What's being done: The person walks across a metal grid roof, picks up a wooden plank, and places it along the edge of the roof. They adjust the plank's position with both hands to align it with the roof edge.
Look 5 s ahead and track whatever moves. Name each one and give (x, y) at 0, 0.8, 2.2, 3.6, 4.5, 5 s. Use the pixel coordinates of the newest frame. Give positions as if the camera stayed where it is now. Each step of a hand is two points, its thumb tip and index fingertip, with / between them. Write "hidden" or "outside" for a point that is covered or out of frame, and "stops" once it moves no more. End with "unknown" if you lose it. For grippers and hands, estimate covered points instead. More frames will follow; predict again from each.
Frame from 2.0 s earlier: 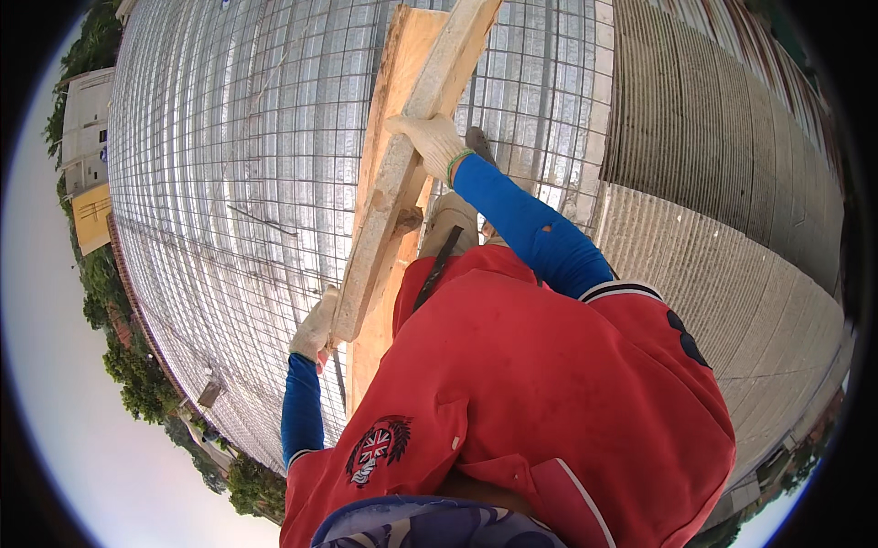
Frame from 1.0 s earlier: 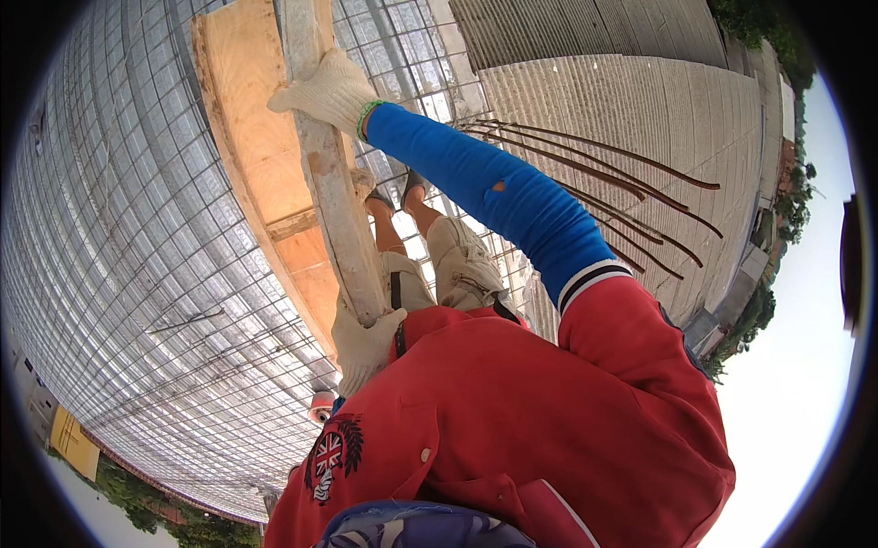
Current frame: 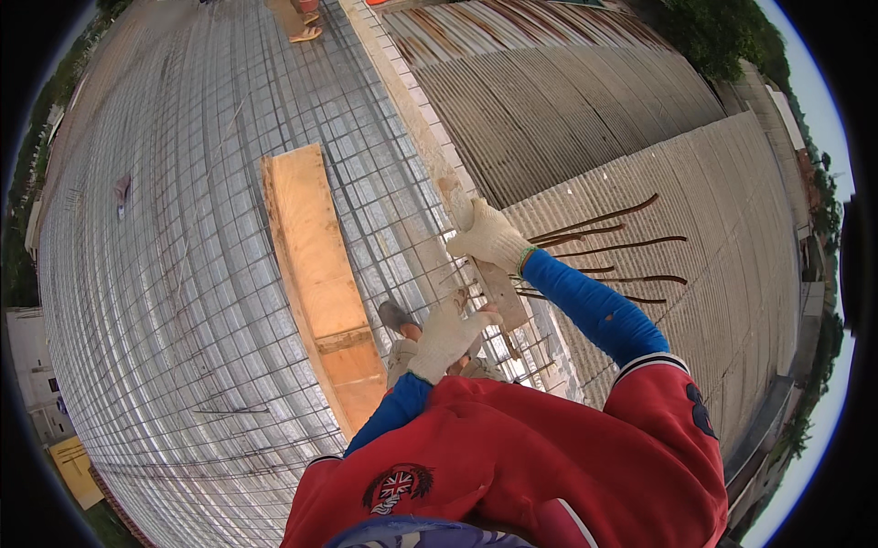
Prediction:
long wooden formwork plank: (416, 116) (566, 37) (479, 73) (468, 110) (468, 155) (466, 159)
left hand: (490, 313)/(469, 299) (456, 141)/(443, 129) (448, 56)/(460, 58) (486, 146)/(488, 142) (460, 140)/(456, 135) (457, 142)/(452, 135)
right hand: (451, 248)/(473, 216) (673, 45)/(659, 26) (592, 214)/(590, 199) (509, 191)/(516, 188) (483, 193)/(489, 191) (482, 177)/(483, 193)

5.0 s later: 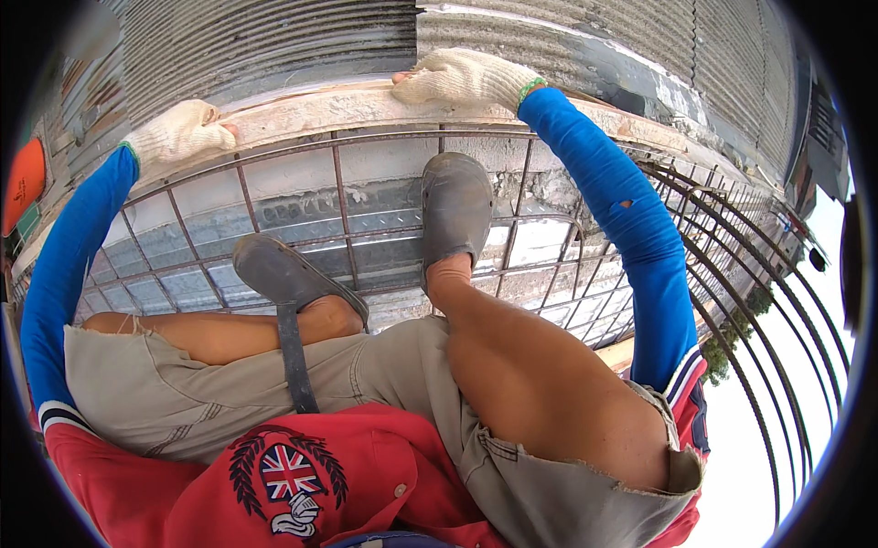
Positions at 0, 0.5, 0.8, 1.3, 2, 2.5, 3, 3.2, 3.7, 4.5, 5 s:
long wooden formwork plank: (295, 116) (298, 107) (296, 112) (289, 115) (281, 123) stops
left hand: (230, 139)/(206, 144) (221, 137)/(202, 138) (220, 140)/(202, 142) (226, 138)/(205, 141) (232, 144)/(208, 147) (241, 144)/(221, 140) (242, 143)/(223, 135) (240, 144)/(220, 138) (238, 146)/(219, 138) (229, 141)/(213, 138) (218, 144)/(200, 146)

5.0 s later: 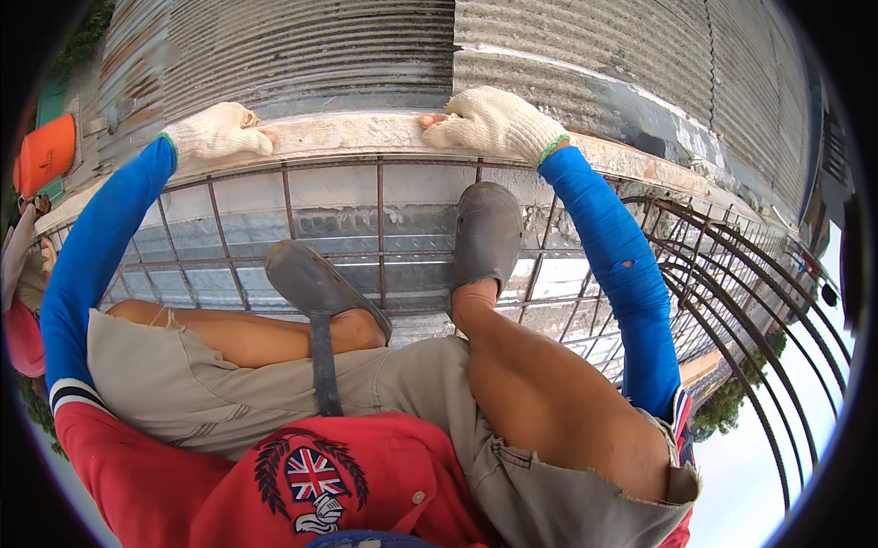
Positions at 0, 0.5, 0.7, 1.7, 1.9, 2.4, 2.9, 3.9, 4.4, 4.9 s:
left hand: (267, 147)/(247, 148) (260, 149)/(233, 150) (257, 149)/(233, 149) (252, 149)/(226, 150) (250, 150)/(224, 150) (256, 156)/(231, 155) (282, 151)/(262, 142) stops

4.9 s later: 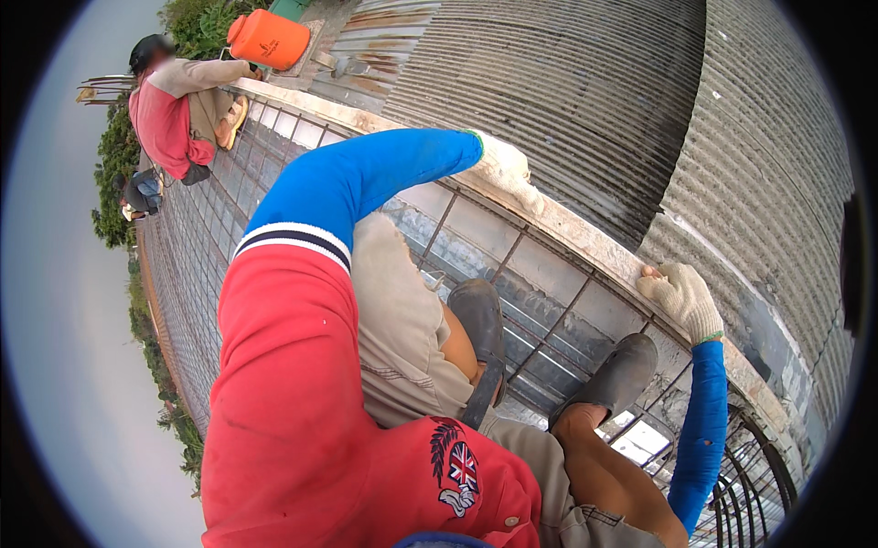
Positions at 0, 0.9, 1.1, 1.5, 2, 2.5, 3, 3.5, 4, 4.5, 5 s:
left hand: (533, 215)/(511, 193) (532, 214)/(511, 195) (530, 214)/(509, 195) (531, 214)/(510, 195) (534, 214)/(512, 195) (527, 210)/(503, 191) (515, 200)/(496, 186) (508, 195)/(486, 183) stops
right hand: (642, 277)/(663, 294) (642, 274)/(661, 293) (642, 274)/(659, 291) (641, 274)/(662, 293) (643, 277)/(660, 288) (638, 274)/(657, 290) (633, 273)/(654, 286) stops

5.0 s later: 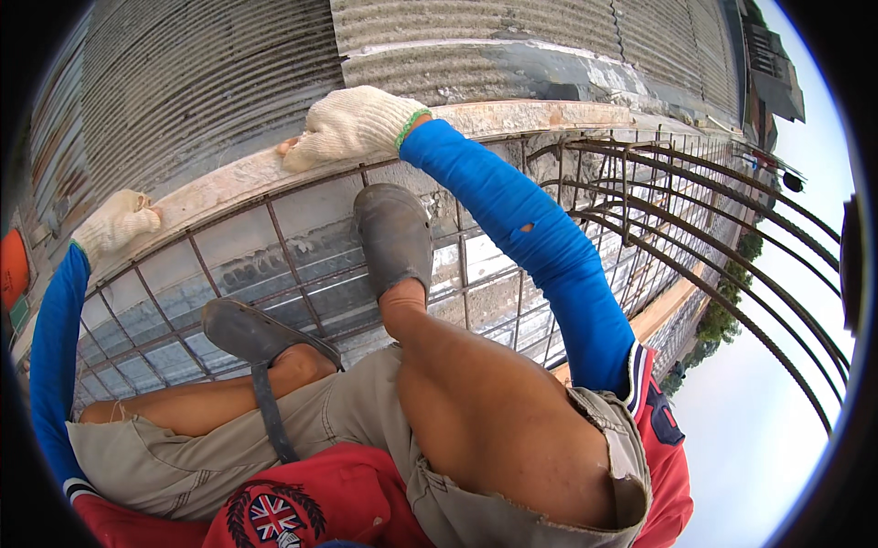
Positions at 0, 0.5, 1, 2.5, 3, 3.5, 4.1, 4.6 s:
left hand: (155, 221)/(139, 228) (157, 220)/(141, 228) (155, 220)/(140, 229) (184, 211)/(171, 205) (181, 214)/(168, 210) stops
right hand: (287, 158)/(334, 141) (287, 157)/(336, 142) (289, 156)/(329, 138) (311, 149)/(349, 130) stops

